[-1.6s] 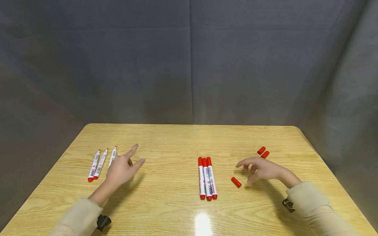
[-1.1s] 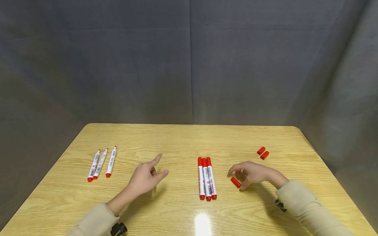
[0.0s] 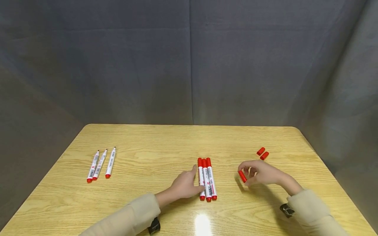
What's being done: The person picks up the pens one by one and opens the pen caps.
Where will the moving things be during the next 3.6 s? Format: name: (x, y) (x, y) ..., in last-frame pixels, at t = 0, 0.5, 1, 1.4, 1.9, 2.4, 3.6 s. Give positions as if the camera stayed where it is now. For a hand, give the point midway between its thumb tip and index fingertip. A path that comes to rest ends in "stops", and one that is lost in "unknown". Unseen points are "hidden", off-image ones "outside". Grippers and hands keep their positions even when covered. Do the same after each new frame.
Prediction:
red marker cap: (242, 176) (264, 164) (271, 159) stops
white marker with red end: (201, 179) (200, 179) (199, 180) (197, 175) (202, 172) (206, 172) hidden
red marker cap: (200, 162) (200, 162) (200, 163) (198, 158) (206, 154) (212, 153) hidden
right hand: (239, 175) (258, 163) (266, 160) (266, 158) (254, 148) (217, 147) unknown

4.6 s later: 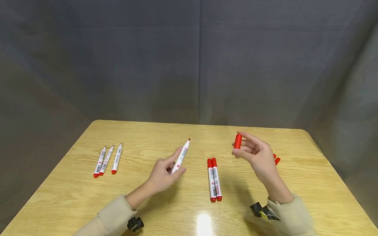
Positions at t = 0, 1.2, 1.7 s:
white marker with red end: (180, 159) (129, 150) (126, 155)
red marker cap: (238, 142) (256, 149) (259, 151)
left hand: (185, 155) (136, 145) (133, 156)
right hand: (233, 139) (250, 147) (253, 148)

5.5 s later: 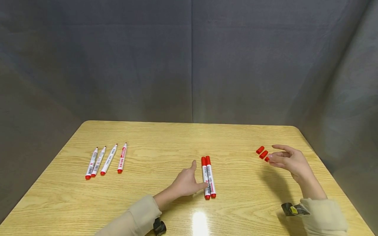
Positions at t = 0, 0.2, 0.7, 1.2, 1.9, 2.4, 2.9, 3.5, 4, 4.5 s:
white marker with red end: (205, 178) (205, 178) (203, 178) (202, 169) (210, 170) (211, 167) (209, 168) (193, 158) (176, 165) hidden
red marker cap: (203, 161) (203, 161) (204, 161) (204, 153) (215, 149) (218, 147) (243, 131) (239, 140) (244, 145) hidden
left hand: (201, 168) (203, 170) (202, 172) (203, 165) (210, 165) (211, 162) (210, 164) (194, 157) (178, 159) unknown
right hand: (267, 149) (263, 148) (254, 149) (236, 149) (213, 145) (214, 141) (237, 124) (233, 133) (238, 139) unknown

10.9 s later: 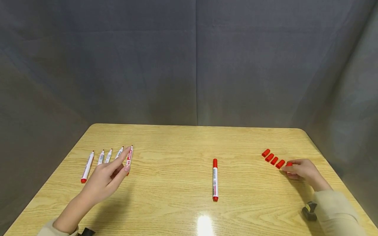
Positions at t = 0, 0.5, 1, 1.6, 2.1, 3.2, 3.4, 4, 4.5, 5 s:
white marker with red end: (215, 180) (215, 180) (215, 180) (215, 180) (215, 180) (215, 179) (215, 178) (215, 171) (218, 168) (220, 169)
red marker cap: (215, 163) (215, 163) (215, 163) (215, 163) (215, 163) (214, 163) (216, 163) (215, 155) (220, 150) (225, 148)
left hand: (136, 155) (147, 158) (167, 160) (189, 160) (202, 165) (216, 176) (215, 176) (215, 167) (219, 166) (220, 165)
right hand: (280, 164) (283, 161) (284, 157) (279, 152) (270, 150) (239, 150) (239, 150) (233, 152) (224, 148) (222, 145)

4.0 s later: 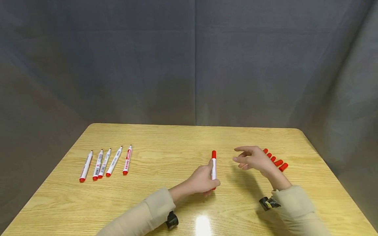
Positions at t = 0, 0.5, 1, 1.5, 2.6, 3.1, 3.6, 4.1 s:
white marker with red end: (214, 170) (217, 168) (218, 169) (219, 168) (216, 170) (194, 177) (163, 167) hidden
red marker cap: (214, 155) (219, 149) (224, 148) (226, 150) (229, 147) (272, 141) (273, 149) hidden
left hand: (214, 167) (218, 165) (219, 164) (220, 162) (217, 163) (194, 172) (169, 163) unknown
right hand: (232, 151) (223, 148) (221, 145) (223, 145) (225, 148) (262, 141) (263, 150) unknown

